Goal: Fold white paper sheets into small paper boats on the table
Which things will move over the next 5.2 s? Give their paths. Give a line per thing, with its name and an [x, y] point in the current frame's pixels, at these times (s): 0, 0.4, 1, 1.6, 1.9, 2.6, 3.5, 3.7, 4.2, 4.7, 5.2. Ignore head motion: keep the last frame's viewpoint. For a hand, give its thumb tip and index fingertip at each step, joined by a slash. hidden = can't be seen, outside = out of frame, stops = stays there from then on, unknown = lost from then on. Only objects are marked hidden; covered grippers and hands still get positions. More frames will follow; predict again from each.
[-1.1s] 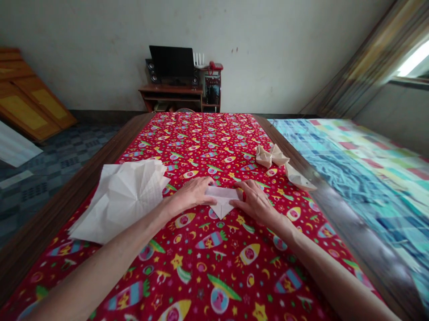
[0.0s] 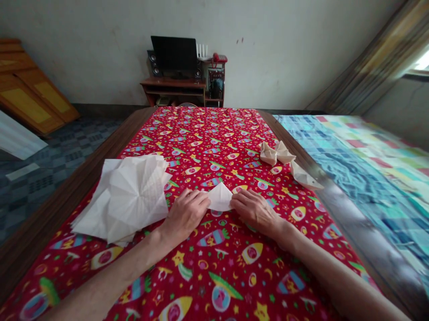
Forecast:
folded white paper sheet: [221, 198] [221, 195] [222, 196] [222, 197] [223, 195] [220, 192] [215, 195] [215, 194] [209, 184] [216, 183] [219, 197]
left hand: [207, 206]/[210, 206] [206, 195]/[203, 201] [206, 191]/[201, 198] [207, 192]/[210, 188] [225, 217]/[232, 201] [225, 222]/[230, 202] [202, 198]/[207, 188] [200, 198]/[207, 188] [211, 192]/[209, 180] [214, 191]/[218, 186] [208, 191]/[217, 183]
right hand: [234, 207]/[233, 210] [238, 200]/[240, 206] [239, 203]/[245, 212] [241, 203]/[244, 209] [240, 204]/[245, 210] [231, 227]/[223, 204] [220, 203]/[223, 202] [226, 201]/[224, 202] [220, 193]/[223, 198] [223, 188]/[224, 187] [229, 195]/[226, 195]

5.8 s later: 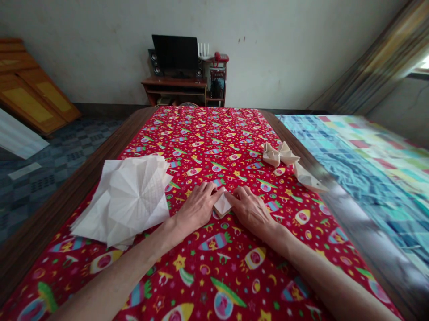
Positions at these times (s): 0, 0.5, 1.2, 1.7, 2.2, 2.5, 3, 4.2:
left hand: [213, 200]/[226, 190] [214, 204]/[224, 197] [214, 209]/[222, 205] [214, 214]/[221, 214] [210, 208]/[221, 203] [214, 205]/[219, 201] [219, 209]/[223, 208] [215, 196]/[209, 199]
right hand: [233, 201]/[226, 197] [234, 202]/[227, 196] [234, 211]/[230, 210] [232, 213]/[227, 210] [230, 214]/[225, 209] [231, 209]/[227, 210] [229, 211]/[225, 210] [231, 199]/[237, 206]

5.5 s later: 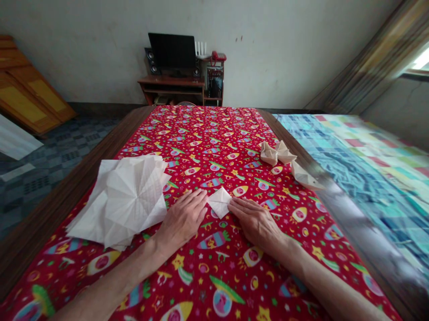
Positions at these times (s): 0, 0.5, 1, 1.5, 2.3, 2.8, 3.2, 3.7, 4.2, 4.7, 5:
folded white paper sheet: [221, 202] [222, 202] [217, 188] [226, 204] [226, 205] [226, 201] stops
left hand: [206, 208]/[211, 198] [218, 194]/[212, 201] [217, 196]/[214, 186] [217, 210]/[226, 205] [221, 215]/[224, 217] [216, 202]/[215, 205] [216, 206]/[216, 205] [223, 213]/[230, 211] [218, 206]/[218, 208] [218, 200]/[211, 204] [217, 200]/[213, 200]
right hand: [242, 217]/[226, 208] [230, 206]/[226, 197] [225, 188]/[224, 191] [237, 200]/[228, 198] [235, 220]/[229, 212] [234, 209]/[232, 212] [230, 206]/[227, 207] [228, 213]/[227, 207] [230, 208]/[227, 212] [229, 199]/[236, 206] [229, 199]/[235, 205]

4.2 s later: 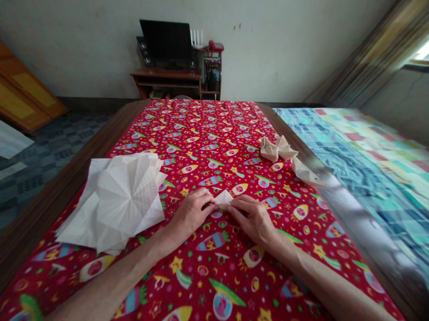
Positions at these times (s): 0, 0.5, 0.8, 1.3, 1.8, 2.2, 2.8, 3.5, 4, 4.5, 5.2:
left hand: [216, 205]/[217, 207] [217, 199]/[209, 203] [216, 199]/[212, 199] [224, 224]/[229, 202] [218, 221]/[224, 203] [209, 211]/[213, 202] [216, 200]/[219, 195] [219, 197]/[225, 181] [219, 197]/[224, 184] [216, 201]/[224, 193] [217, 201]/[225, 193]
right hand: [229, 208]/[226, 212] [228, 198]/[235, 204] [228, 197]/[235, 204] [228, 197]/[235, 201] [233, 230]/[222, 208] [233, 215]/[226, 209] [228, 199]/[229, 203] [226, 198]/[227, 196] [226, 198]/[226, 197] [230, 199]/[230, 202] [230, 203]/[225, 202]

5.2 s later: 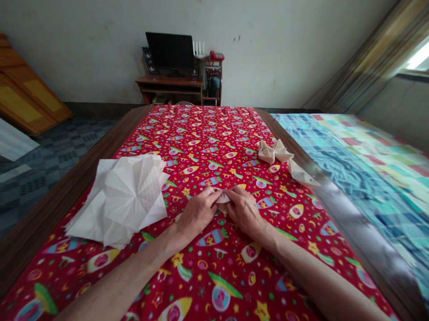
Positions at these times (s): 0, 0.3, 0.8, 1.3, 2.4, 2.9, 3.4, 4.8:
left hand: [216, 201]/[225, 193] [219, 205]/[225, 202] [216, 211]/[222, 208] [211, 224]/[226, 215] [219, 206]/[218, 209] [223, 205]/[216, 207] [216, 206]/[209, 206] [221, 209]/[219, 209]
right hand: [229, 202]/[224, 201] [232, 207]/[225, 202] [235, 211]/[227, 205] [239, 219]/[225, 215] [233, 210]/[231, 213] [229, 206]/[235, 211] [232, 208]/[235, 211] [225, 213]/[223, 213]

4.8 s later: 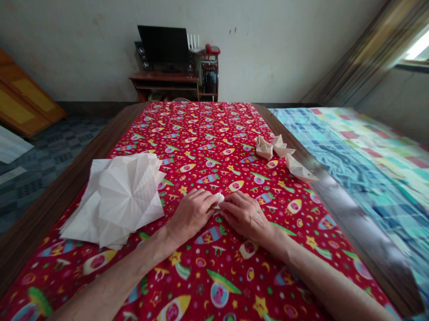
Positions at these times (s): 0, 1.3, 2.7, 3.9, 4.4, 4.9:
folded white paper sheet: [219, 201] [219, 206] [218, 209] [219, 197] [225, 198] [223, 197]
left hand: [219, 207]/[216, 207] [213, 204]/[207, 207] [220, 199]/[218, 201] [200, 190]/[200, 193] [214, 210]/[227, 198] [221, 221]/[226, 202]
right hand: [222, 210]/[221, 210] [225, 205]/[230, 211] [225, 209]/[227, 203] [240, 190]/[241, 196] [239, 192]/[241, 199] [226, 224]/[219, 202]

